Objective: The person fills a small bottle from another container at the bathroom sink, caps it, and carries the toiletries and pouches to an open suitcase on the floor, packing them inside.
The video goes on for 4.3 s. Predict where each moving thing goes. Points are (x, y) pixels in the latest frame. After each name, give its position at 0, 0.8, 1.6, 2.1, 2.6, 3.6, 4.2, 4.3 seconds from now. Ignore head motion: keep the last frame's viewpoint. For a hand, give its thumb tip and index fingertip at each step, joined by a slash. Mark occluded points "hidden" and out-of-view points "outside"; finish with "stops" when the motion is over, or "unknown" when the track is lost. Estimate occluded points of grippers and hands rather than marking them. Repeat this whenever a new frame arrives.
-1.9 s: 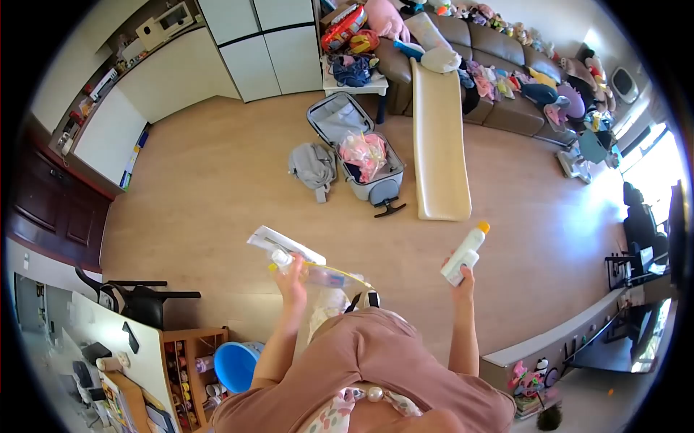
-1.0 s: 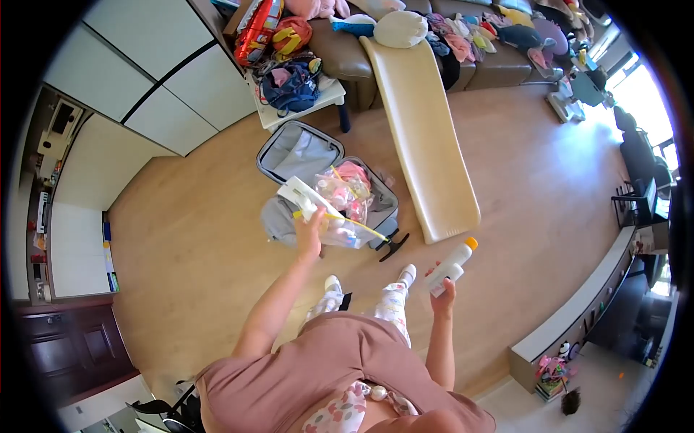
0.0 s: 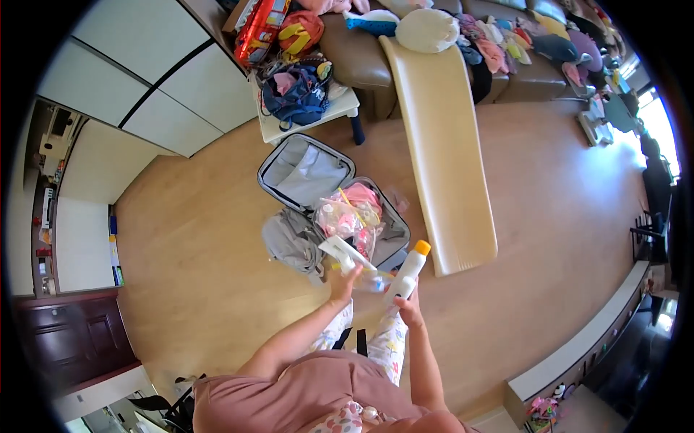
white spray bottle with orange cap: (409, 271) (376, 228) (378, 227) (380, 223) (383, 226) (355, 253) stops
white packaged toothbrush: (347, 255) (345, 227) (334, 230) (345, 240) (344, 242) (339, 246) (342, 252) (342, 252)
clear pouch with yellow zipper: (370, 279) (363, 242) (361, 242) (363, 238) stops
small white bottle: (403, 290) hidden hidden hidden hidden (357, 263) stops
left hand: (358, 267)/(357, 265) (357, 233)/(356, 232) (342, 234)/(339, 231) (349, 244)/(348, 241) (349, 246)/(341, 241) (350, 259)/(347, 252) (353, 239)/(355, 235) (356, 237)/(358, 233)
right hand: (395, 299)/(405, 270) (374, 241)/(378, 227) (375, 242)/(380, 225) (378, 235)/(383, 220) (380, 240)/(386, 221) (372, 232)/(373, 224) (381, 228)/(381, 225) (380, 228)/(380, 226)

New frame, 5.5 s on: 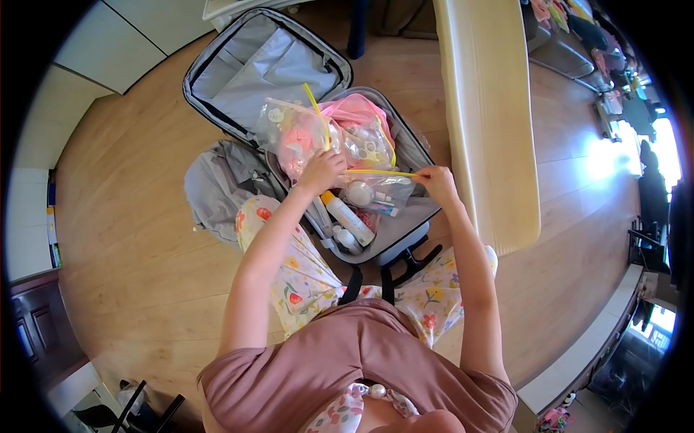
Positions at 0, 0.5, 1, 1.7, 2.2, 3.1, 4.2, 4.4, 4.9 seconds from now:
small blue toothpaste tube: (382, 208) (382, 207) (380, 208) hidden hidden hidden (367, 172) (354, 153) (331, 165)
white and red toothpaste tube: hidden hidden hidden hidden hidden hidden (377, 160) (368, 146) (351, 146)
left hand: (342, 174)/(341, 168) (330, 172)/(334, 163) (342, 176)/(349, 169) (347, 189)/(355, 185) (354, 193)/(361, 189) (352, 198)/(356, 197) (359, 177)/(360, 165) (356, 164)/(358, 150) (331, 167)/(336, 152)
right hand: (416, 178)/(417, 175) (386, 182)/(382, 170) (384, 178)/(385, 175) (365, 189)/(352, 180) (377, 198)/(377, 192) (375, 213)/(369, 191) (368, 180)/(369, 167) (356, 170)/(361, 163) (353, 172)/(359, 156)

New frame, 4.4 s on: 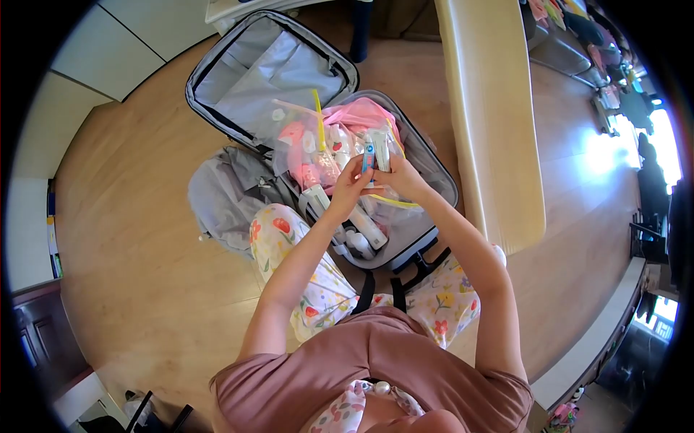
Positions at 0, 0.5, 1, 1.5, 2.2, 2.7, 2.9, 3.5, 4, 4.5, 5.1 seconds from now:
yellow-zip clear pouch with scissors: (376, 151) (376, 151) (376, 151) (376, 151) (376, 151) (376, 151) (376, 151) (374, 152) (390, 153) (396, 150) (393, 120)
small blue toothpaste tube: (368, 158) (346, 171) (363, 171) (421, 104) (250, 50) (294, 64) hidden hidden hidden hidden hidden
white and red toothpaste tube: (382, 152) (366, 152) (407, 149) (433, 95) (249, 42) (294, 59) hidden hidden hidden hidden hidden
left hand: (372, 169)/(373, 155) (347, 173)/(351, 158) (359, 176)/(356, 160) (430, 91)/(415, 90) (244, 41)/(245, 42) (295, 62)/(294, 62) (302, 70)/(302, 67) (315, 161)/(338, 141) (344, 167)/(357, 147) (390, 144)/(390, 126) (378, 119)/(379, 113)
right hand: (371, 176)/(375, 169) (370, 178)/(374, 161) (414, 158)/(404, 140) (443, 116)/(438, 87) (304, 69)/(296, 54) (303, 67)/(295, 61) (299, 70)/(293, 58) (377, 153)/(380, 151) (404, 146)/(433, 114) (410, 126)/(414, 123) (424, 108)/(423, 107)

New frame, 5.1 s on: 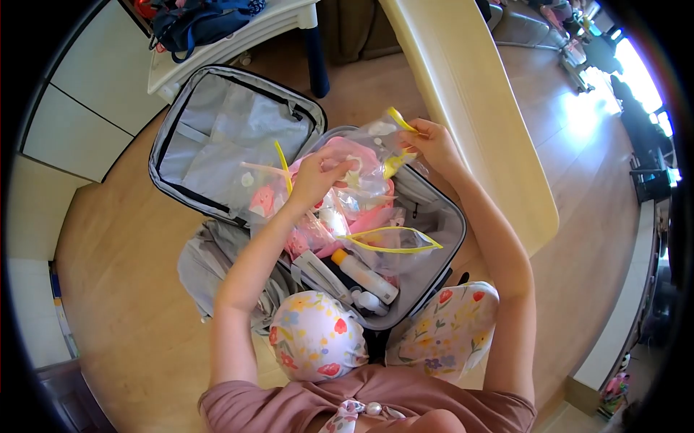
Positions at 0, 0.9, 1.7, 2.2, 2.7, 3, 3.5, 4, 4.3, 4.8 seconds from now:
white packaged toothbrush: (324, 280) (324, 280) (324, 280) (334, 251) (348, 213) (327, 207) (383, 211) (420, 286) (421, 288) (422, 240)
clear pouch with yellow zipper: (395, 248) (395, 248) (376, 245) (388, 248) (388, 248) (388, 248) (388, 248) (385, 262) (384, 264) (388, 252)
yellow-zip clear pouch with scissors: (371, 157) (358, 170) (349, 167) stops
clear pouch with yellow zipper: (262, 181) (262, 181) (262, 181) (262, 181) (260, 185) (242, 172) (267, 174) (256, 176) stops
left hand: (353, 163)/(352, 155) (327, 158)/(325, 136) (322, 262)/(331, 250) (315, 271)/(318, 264) (272, 210)/(268, 185) (223, 193)/(224, 182) (300, 205)/(282, 168) (363, 212)/(385, 201) (364, 208)/(377, 192) (378, 205)/(380, 200)
right hand: (403, 134)/(401, 133) (392, 195)/(394, 189) (365, 258)/(371, 253) (316, 284)/(326, 277) (321, 197)/(317, 208) (305, 198)/(304, 206) (347, 208)/(352, 192) (401, 286)/(401, 285) (395, 297)/(392, 291) (398, 229)/(401, 229)

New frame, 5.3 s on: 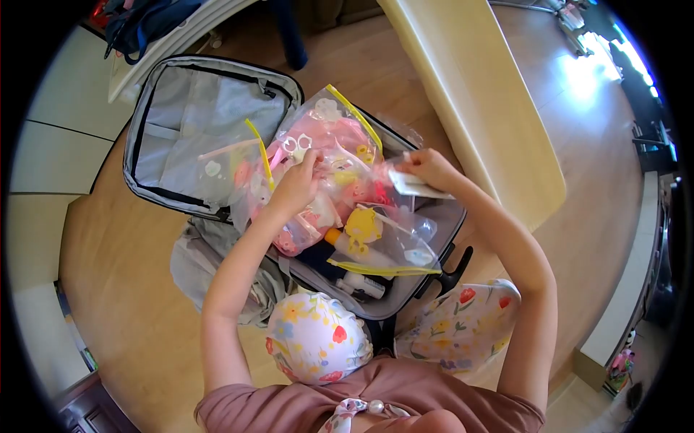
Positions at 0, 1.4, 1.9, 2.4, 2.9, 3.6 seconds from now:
white packaged toothbrush: (424, 186) (387, 148) (442, 148) (454, 186) (457, 185) (400, 171)
yellow-zip clear pouch with scissors: (333, 139) (330, 143) (397, 139) (409, 181) (415, 177) (428, 179)
pink-zip clear pouch of small bottles: hidden (334, 178) (334, 178) (343, 173) (331, 159) (329, 170)
left hand: (320, 173)/(322, 158) (294, 210)/(295, 171) (312, 202)/(311, 172) (323, 184)/(327, 174) (303, 137)/(305, 132) (310, 145)/(306, 128)
right hand: (398, 169)/(405, 171) (359, 132)/(377, 109) (416, 127)/(419, 123) (429, 173)/(427, 164) (431, 169)/(428, 152) (365, 147)/(370, 141)

